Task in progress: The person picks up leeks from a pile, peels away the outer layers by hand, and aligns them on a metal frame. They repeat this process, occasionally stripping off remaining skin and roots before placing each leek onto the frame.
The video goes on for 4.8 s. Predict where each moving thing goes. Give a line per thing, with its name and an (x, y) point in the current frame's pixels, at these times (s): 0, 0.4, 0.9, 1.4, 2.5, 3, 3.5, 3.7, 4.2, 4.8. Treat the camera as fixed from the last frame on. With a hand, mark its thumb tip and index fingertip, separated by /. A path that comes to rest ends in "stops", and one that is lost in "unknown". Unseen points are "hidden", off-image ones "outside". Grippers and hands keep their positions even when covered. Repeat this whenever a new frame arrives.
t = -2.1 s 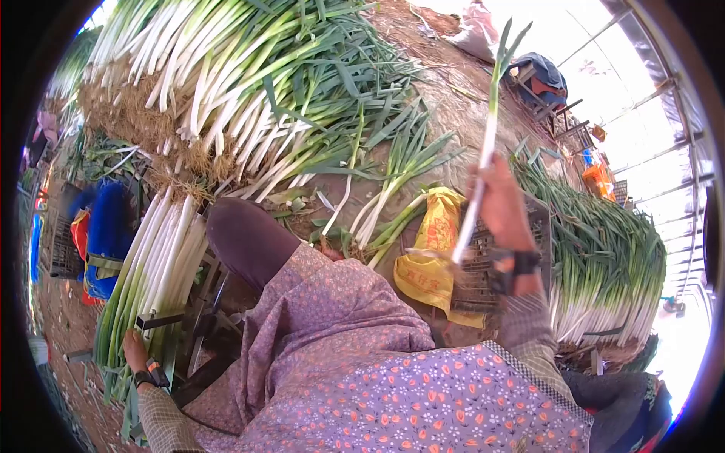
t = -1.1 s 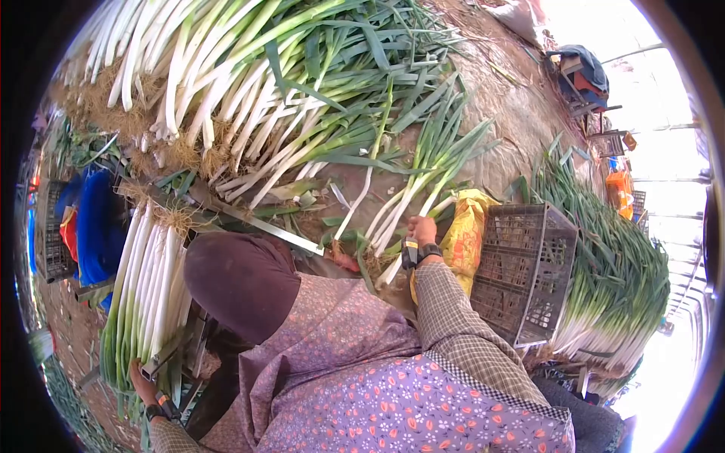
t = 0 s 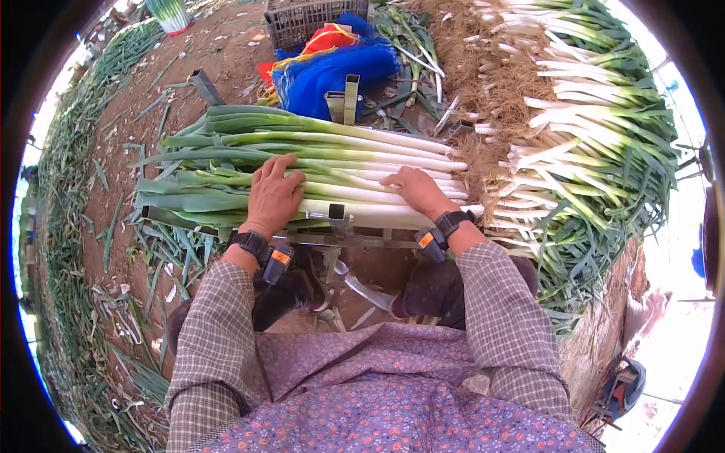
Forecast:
thick leek with roots and a single leaf: hidden hidden hidden hidden (616, 342) (315, 145) (281, 147) (182, 189) (47, 319) hidden
left hand: (297, 187)/(299, 179) (300, 189)/(301, 177) (300, 191)/(299, 186) (297, 185)/(295, 178) (290, 190)/(288, 185) (299, 189)/(298, 183) (262, 153)/(280, 142) (145, 181)/(180, 145) unknown
right hand: (398, 185)/(383, 182) (416, 194)/(415, 192) (571, 213)/(565, 203) (499, 282)/(497, 279) (620, 319)/(622, 305) (374, 152)/(365, 142) (383, 184)/(375, 164) (349, 240)/(339, 205) (295, 358)/(269, 322) outside/(96, 440)

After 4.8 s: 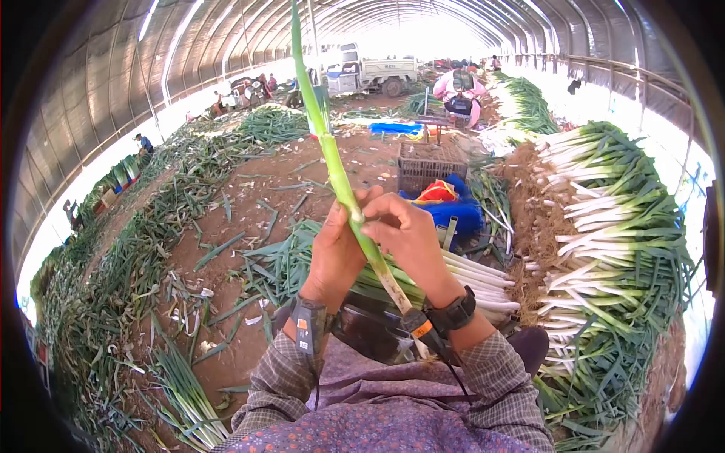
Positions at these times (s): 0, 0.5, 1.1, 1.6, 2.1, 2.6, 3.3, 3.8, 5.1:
thick leek with roots and a single leaf: (349, 204) (370, 212) (389, 212) (415, 227) (407, 231) (422, 223) (379, 223) (385, 223) (248, 215)
left hand: (338, 204)/(362, 196) (361, 208)/(379, 201) (383, 206)/(390, 201) (413, 218)/(427, 213) (405, 215)/(407, 211) (428, 218)/(431, 212) (368, 191)/(368, 193) (390, 203)/(390, 199) (224, 197)/(229, 190)
right hand: (368, 229)/(370, 219) (387, 236)/(393, 231) (440, 244)/(445, 230) (415, 266)/(430, 263) (441, 254)/(446, 250) (427, 256)/(432, 250) (459, 253)/(461, 245) (407, 265)/(405, 259) (352, 201)/(357, 175)

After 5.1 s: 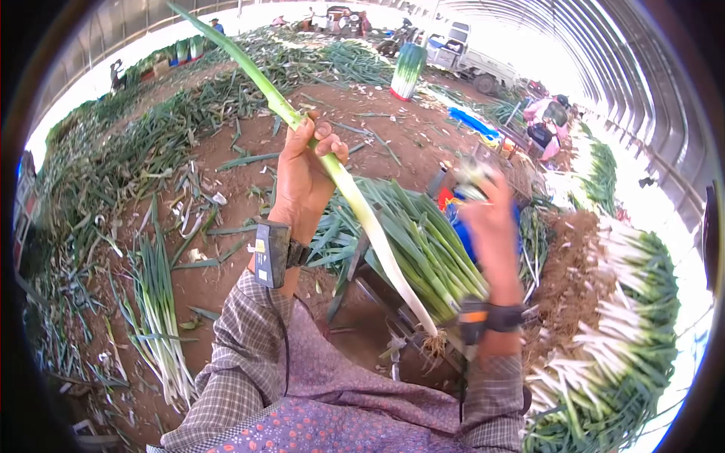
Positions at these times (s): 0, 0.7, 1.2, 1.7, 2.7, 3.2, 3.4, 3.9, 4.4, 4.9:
thick leek with roots and a single leaf: (326, 159) (254, 170) (253, 173) (239, 178) (285, 169) (269, 178) (240, 185) (247, 173) (266, 166) (291, 160)
left hand: (304, 120)/(314, 113) (235, 157)/(253, 145) (242, 165)/(258, 158) (226, 167)/(238, 163) (277, 154)/(290, 149) (256, 154)/(257, 152) (223, 159)/(225, 154) (230, 152)/(232, 144) (264, 159)/(274, 152) (291, 158)/(301, 144)
right hand: (462, 209)/(478, 180) (294, 209)/(302, 197) (273, 207)/(276, 204) (256, 210)/(262, 211) (294, 197)/(302, 189) (339, 207)/(342, 205) (455, 205)/(456, 204) (277, 213)/(281, 204) (288, 205)/(294, 204) (321, 203)/(322, 203)

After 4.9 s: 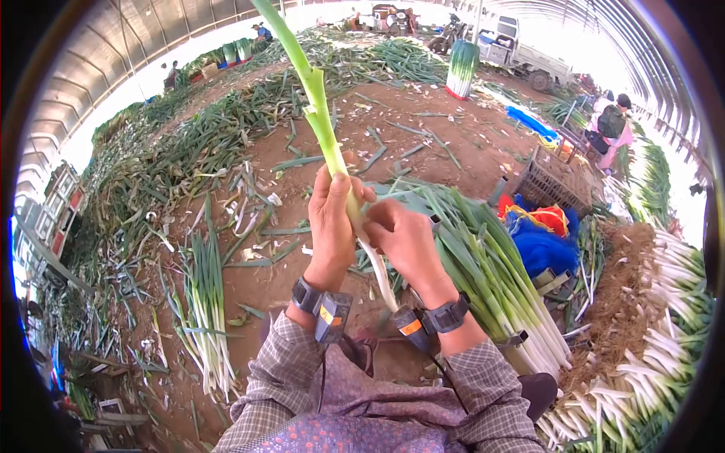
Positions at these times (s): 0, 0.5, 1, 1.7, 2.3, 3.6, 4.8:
thick leek with roots and a single leaf: (339, 176) (378, 203) (349, 221) (350, 234) (384, 268) (337, 282) (382, 290)
left hand: (339, 175)/(349, 157) (382, 209)/(391, 184) (347, 232)/(344, 143) (340, 244)/(356, 166) (371, 283)/(385, 185) (259, 261)/(287, 167) (350, 293)/(395, 199)
right hand: (373, 222)/(374, 222) (399, 254)/(398, 256) (518, 256)/(514, 261) (416, 318)/(424, 302) (465, 298)/(458, 298) (446, 318)/(440, 320) (412, 378)/(420, 372)

